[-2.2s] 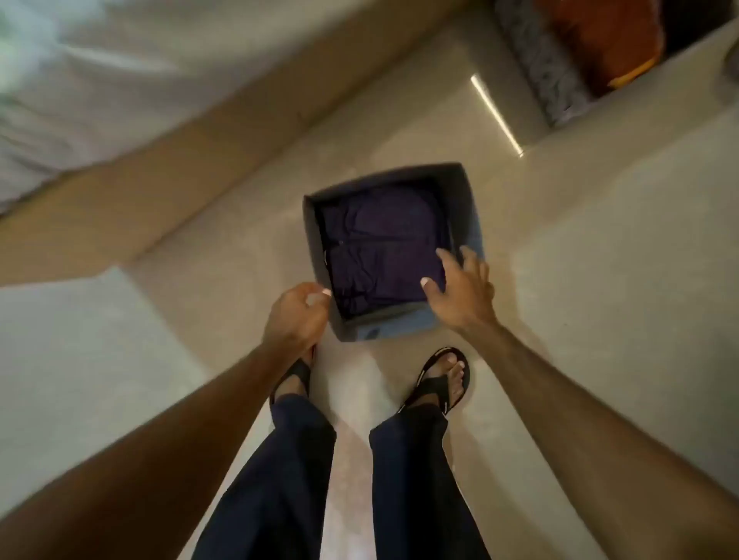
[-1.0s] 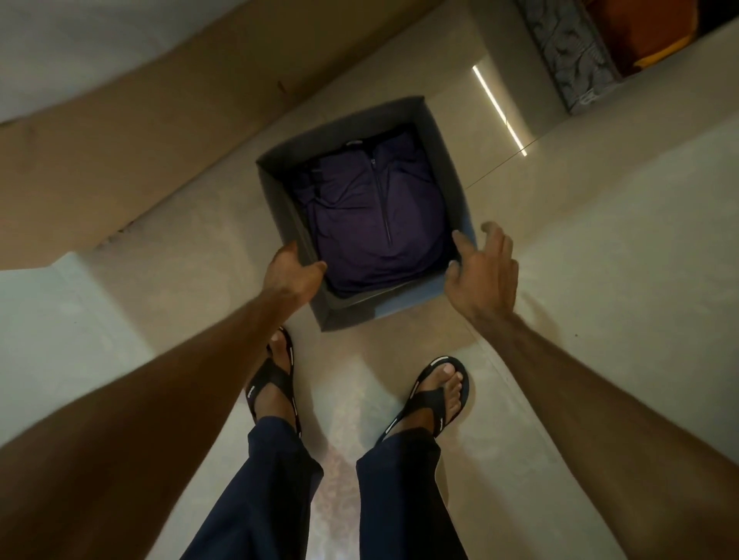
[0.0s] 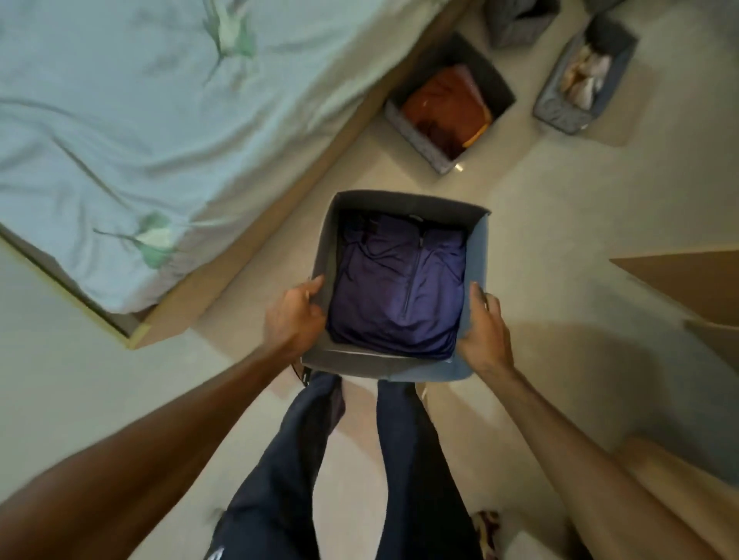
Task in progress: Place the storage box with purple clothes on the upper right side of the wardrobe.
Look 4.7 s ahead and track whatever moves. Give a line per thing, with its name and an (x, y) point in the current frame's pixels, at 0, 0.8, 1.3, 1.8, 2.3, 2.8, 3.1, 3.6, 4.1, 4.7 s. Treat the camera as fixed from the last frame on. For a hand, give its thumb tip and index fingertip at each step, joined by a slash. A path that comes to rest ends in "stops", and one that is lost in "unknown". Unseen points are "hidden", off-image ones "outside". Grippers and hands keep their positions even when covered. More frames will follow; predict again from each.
storage box with purple clothes: (398, 285) outside outside outside outside outside outside outside outside outside
left hand: (312, 303)/(323, 273) (653, 60)/(671, 11) outside outside outside outside outside outside outside outside
right hand: (465, 336)/(470, 287) outside outside outside outside outside outside outside outside outside

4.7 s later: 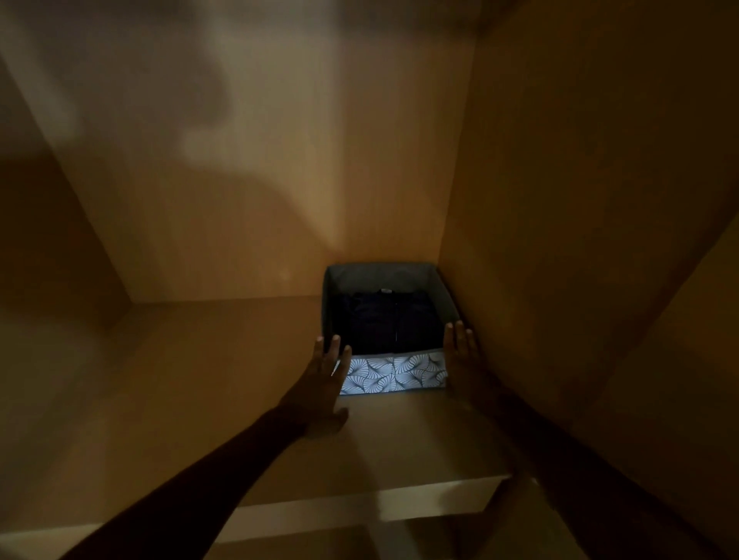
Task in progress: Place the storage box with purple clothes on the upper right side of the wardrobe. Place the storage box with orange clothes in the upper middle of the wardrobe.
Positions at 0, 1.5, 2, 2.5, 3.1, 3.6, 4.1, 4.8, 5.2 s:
left hand: (354, 410)/(345, 345) (372, 389)/(363, 330) (312, 426)/(294, 388) outside unknown
right hand: (448, 401)/(454, 336) (442, 359)/(455, 314) (381, 415)/(390, 376) outside outside unknown

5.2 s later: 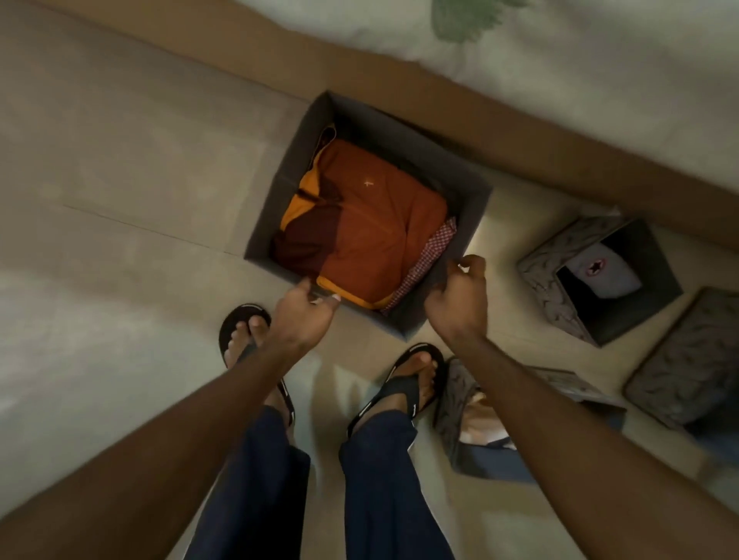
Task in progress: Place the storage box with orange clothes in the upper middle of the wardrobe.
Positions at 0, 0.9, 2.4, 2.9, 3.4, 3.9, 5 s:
storage box with orange clothes: (367, 215) (325, 245) hidden hidden hidden hidden hidden
left hand: (338, 294)/(320, 287) (278, 289)/(265, 272) unknown
right hand: (443, 291)/(447, 275) (400, 280)/(411, 247) unknown

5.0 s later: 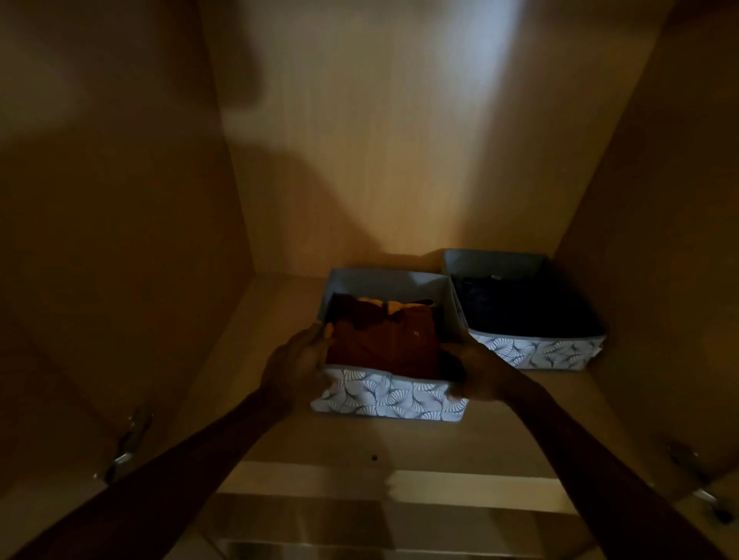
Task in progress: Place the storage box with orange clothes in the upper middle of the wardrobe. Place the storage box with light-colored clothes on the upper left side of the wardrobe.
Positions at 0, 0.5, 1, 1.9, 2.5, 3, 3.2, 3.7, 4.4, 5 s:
storage box with orange clothes: (389, 345) (384, 322) (389, 305) stops
left hand: (334, 379)/(334, 334) (312, 385)/(330, 333) (345, 359)/(341, 304) (334, 364)/(323, 347) outside outside unknown
right hand: (446, 401)/(429, 343) (450, 363)/(428, 326) (443, 337)/(427, 302) (414, 359)/(415, 332) (340, 548)/(326, 515) outside outside unknown

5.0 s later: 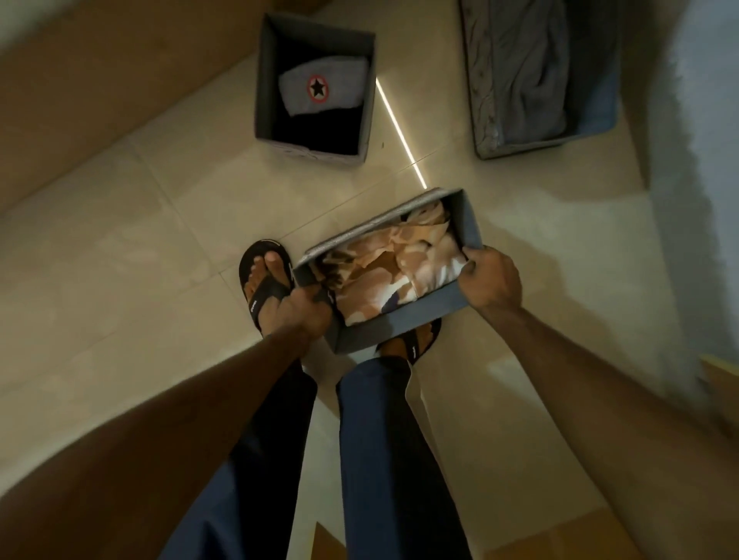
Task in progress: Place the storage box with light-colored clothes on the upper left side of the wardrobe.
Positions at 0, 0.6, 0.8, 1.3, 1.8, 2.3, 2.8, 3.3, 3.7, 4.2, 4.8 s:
storage box with light-colored clothes: (389, 271) (460, 506) hidden hidden hidden hidden hidden hidden hidden hidden hidden
left hand: (322, 302)/(331, 299) (108, 450)/(207, 371) unknown
right hand: (470, 265)/(466, 251) outside/(646, 538) unknown

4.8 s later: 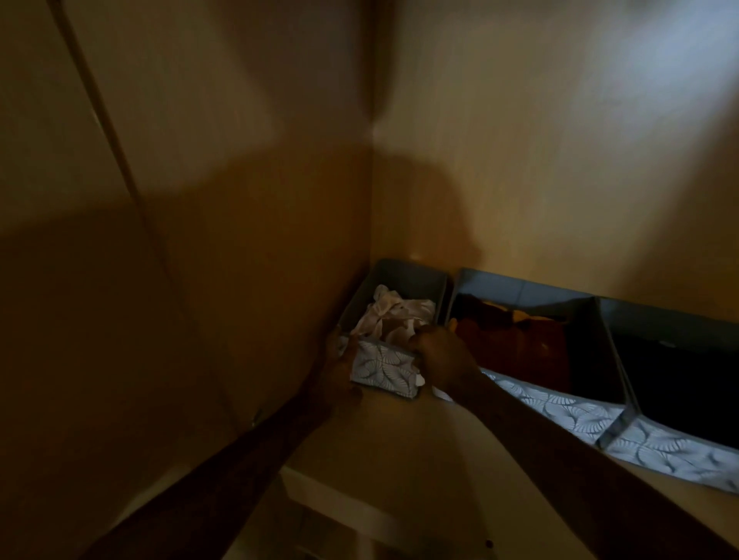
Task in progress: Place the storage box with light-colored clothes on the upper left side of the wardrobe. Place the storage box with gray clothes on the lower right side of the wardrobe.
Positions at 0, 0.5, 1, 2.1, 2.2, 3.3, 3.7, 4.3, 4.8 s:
left hand: (359, 386)/(347, 329) (359, 380)/(348, 319) (337, 424)/(329, 398) unknown
right hand: (420, 364)/(419, 360) (424, 352)/(418, 347) (397, 395)/(404, 369) unknown

